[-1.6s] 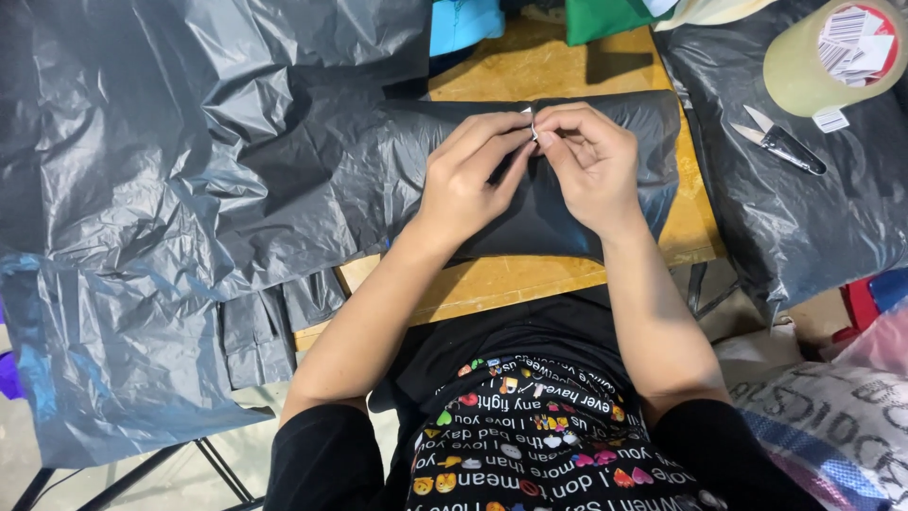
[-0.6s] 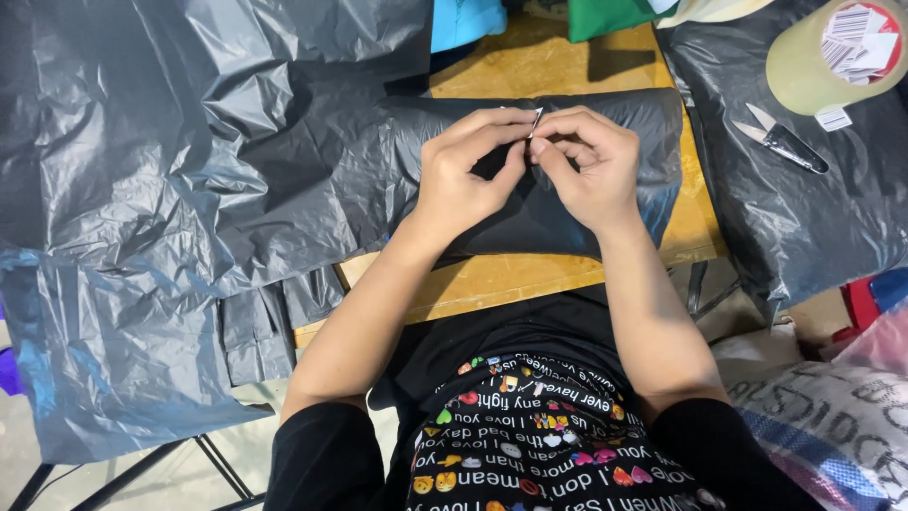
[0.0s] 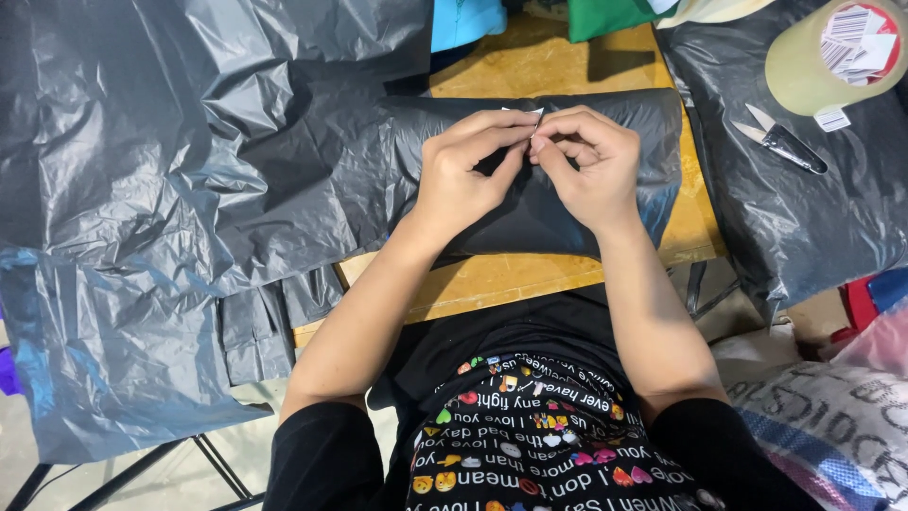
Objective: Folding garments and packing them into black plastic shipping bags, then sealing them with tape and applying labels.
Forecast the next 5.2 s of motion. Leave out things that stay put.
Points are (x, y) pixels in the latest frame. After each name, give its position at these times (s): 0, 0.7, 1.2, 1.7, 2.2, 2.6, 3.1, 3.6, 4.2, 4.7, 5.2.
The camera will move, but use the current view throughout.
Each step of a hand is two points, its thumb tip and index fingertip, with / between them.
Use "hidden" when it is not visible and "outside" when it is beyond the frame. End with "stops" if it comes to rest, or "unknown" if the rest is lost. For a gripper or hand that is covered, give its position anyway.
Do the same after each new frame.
white barcode label: (535, 118) (535, 127) (536, 123) (505, 106) (533, 123) (529, 114) (487, 98) (466, 114) (518, 188) (531, 200) (529, 222)
white label backing paper: hidden hidden hidden (519, 121) (542, 133) (551, 127) (545, 117) (582, 111) (866, 52) (825, 36) (825, 36)
left hand: (524, 137)/(537, 127) (525, 131)/(530, 133) (527, 131)/(530, 135) (486, 111)/(487, 103) (519, 117)/(538, 112) (540, 127)/(539, 102) (481, 107)/(470, 83) (462, 119)/(480, 114) (522, 206)/(534, 184) (522, 212)/(532, 163) (532, 234)/(542, 171)
right hand: (538, 133)/(533, 131) (537, 134)/(534, 139) (535, 133)/(535, 139) (539, 138)/(540, 134) (543, 143)/(564, 74) (548, 127)/(551, 94) (552, 122)/(556, 101) (595, 111)/(596, 103) (871, 77)/(876, 58) (729, 124)/(741, 124) (555, 213)/(552, 214)

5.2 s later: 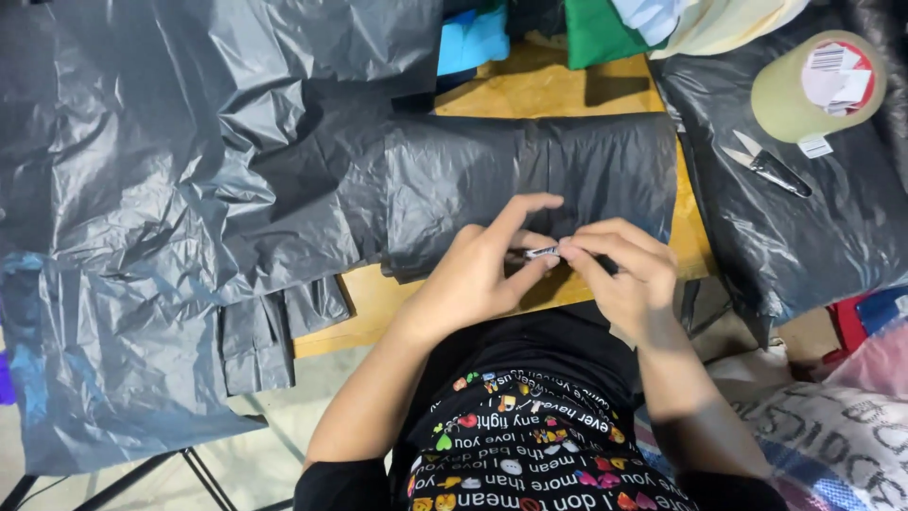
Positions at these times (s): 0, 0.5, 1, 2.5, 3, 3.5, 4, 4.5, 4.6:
white barcode label: (542, 253) (601, 170) (544, 184) (532, 181) stops
left hand: (547, 265)/(558, 205) (493, 194)/(476, 132) (527, 220)/(515, 154) (513, 184)/(524, 168) (513, 181)/(519, 176) (516, 184)/(520, 177) (510, 186)/(519, 163) (526, 214)/(496, 126) (517, 212)/(487, 129)
right hand: (566, 243)/(563, 244) (620, 168)/(614, 169) (565, 178)/(563, 185) (547, 176)/(541, 185) (544, 177)/(543, 187) (497, 223)/(513, 160) (538, 233)/(555, 178) (543, 246)/(589, 153) (542, 241)/(583, 151)

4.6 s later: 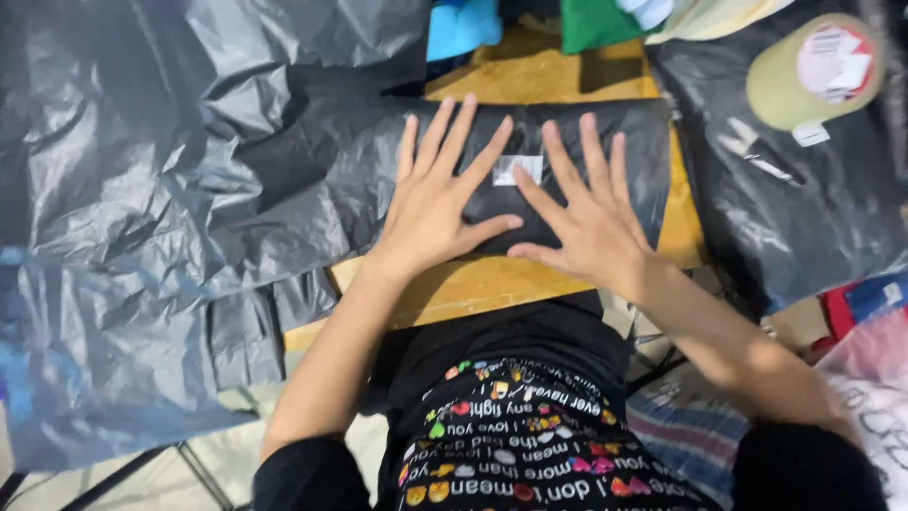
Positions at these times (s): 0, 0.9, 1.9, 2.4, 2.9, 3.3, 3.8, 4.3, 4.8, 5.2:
black plastic-wrapped parcel: (525, 177) (525, 177) (541, 206) (668, 229) (642, 227) (646, 227) (647, 223) (648, 215) (676, 222) (671, 221)
white barcode label: (518, 170) (518, 170) (530, 219) (663, 239) (639, 214) (643, 210) (645, 208) (653, 201) (669, 211) (662, 209)
left hand: (507, 197)/(475, 112) (379, 182)/(346, 142) (443, 158)/(398, 137) (619, 123)/(584, 104) (572, 122)/(560, 111) (571, 116)/(556, 112) (574, 117)/(562, 114) (571, 114)/(566, 109) (572, 117)/(572, 107) (578, 116)/(570, 110)
right hand: (533, 226)/(573, 134) (622, 194)/(673, 134) (605, 251)/(627, 208) (697, 312)/(693, 290) (686, 286)/(691, 280) (698, 278)/(694, 275) (699, 276)/(697, 269) (702, 267)/(734, 287) (617, 265)/(693, 198) (613, 266)/(686, 195)

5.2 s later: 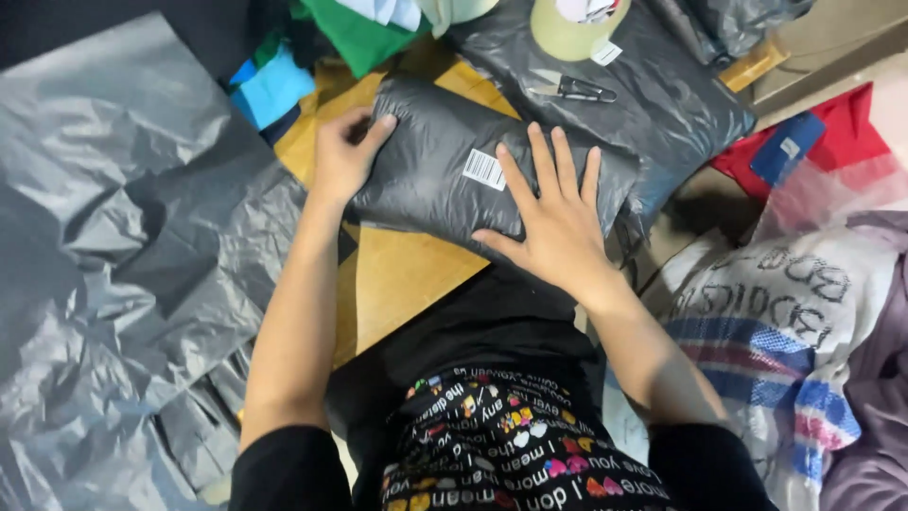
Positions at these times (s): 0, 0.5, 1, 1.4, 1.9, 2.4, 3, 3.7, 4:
black plastic-wrapped parcel: (491, 177) (485, 167) (464, 176) (482, 174) (612, 259) (757, 261) (711, 252) (699, 236) (681, 220)
white barcode label: (485, 169) (481, 164) (475, 167) (494, 191) (651, 313) (745, 324) (724, 307) (712, 299) (696, 280)
black thread snips: (575, 88) (575, 88) (575, 88) (575, 88) (577, 97) (499, 126) (473, 152) stops
roll of clear packing tape: (579, 17) (579, 17) (579, 17) (579, 17) (579, 17) (579, 17) (591, 11) (524, 63) (459, 105)
left hand: (392, 120)/(386, 118) (386, 103)/(377, 102) (393, 100)/(383, 113) (407, 100)/(386, 88) (571, 115)/(598, 68) (511, 149)/(515, 116) (598, 68)/outside (516, 116)/(583, 23) (471, 158)/(506, 74)
right hand: (476, 236)/(500, 148) (468, 231)/(499, 140) (492, 176)/(522, 95) (478, 173)/(502, 106) (675, 287)/(669, 248) (809, 302)/(794, 253) (780, 285)/(750, 218) (762, 275)/(744, 222) (737, 262)/(721, 223)

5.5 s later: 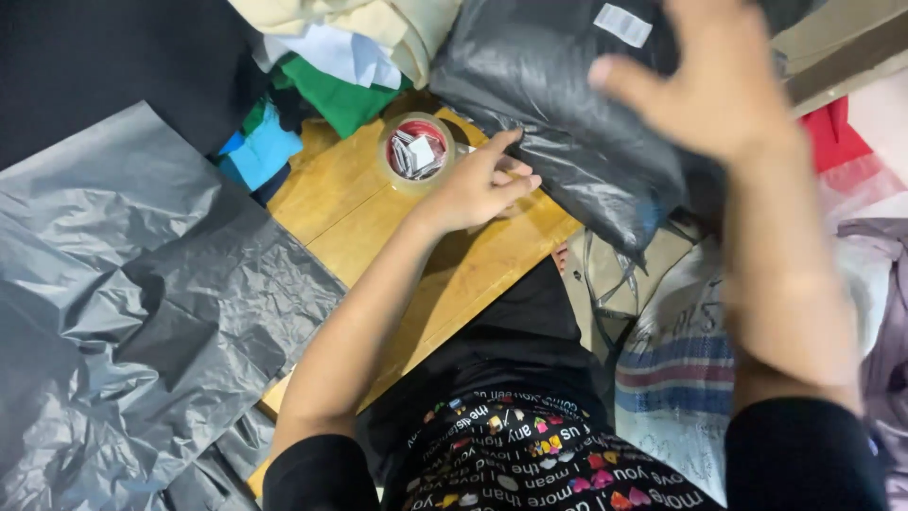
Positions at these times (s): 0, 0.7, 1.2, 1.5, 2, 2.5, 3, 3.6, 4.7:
black plastic-wrapped parcel: (589, 78) (597, 79) (619, 84) stops
black thread snips: hidden (458, 177) (469, 195) stops
roll of clear packing tape: (417, 152) (417, 152) (423, 159) (423, 161) (383, 167) (398, 170) stops
small white paper scrap: hidden (479, 151) (477, 163) (478, 172) (465, 167) (472, 168) (465, 162) (474, 177) (535, 243)
small white paper scrap: hidden (461, 146) hidden hidden hidden hidden hidden (396, 213) (531, 249)
left hand: (531, 184)/(517, 137) (438, 172)/(446, 166) (421, 200)/(386, 168) (445, 199)/(424, 171) (400, 201)/(366, 165) (412, 207)/(368, 165) (412, 206)/(381, 181) (383, 211)/(390, 201) (531, 230)/(543, 229)
right hand: (611, 76)/outside (541, 122)/(598, 38) (466, 169)/(464, 143) (465, 176)/(465, 157) (475, 166)/(468, 167) (469, 173)/(462, 168) (475, 159)/(473, 145) (483, 181)/(474, 167) (532, 237)/(536, 226)

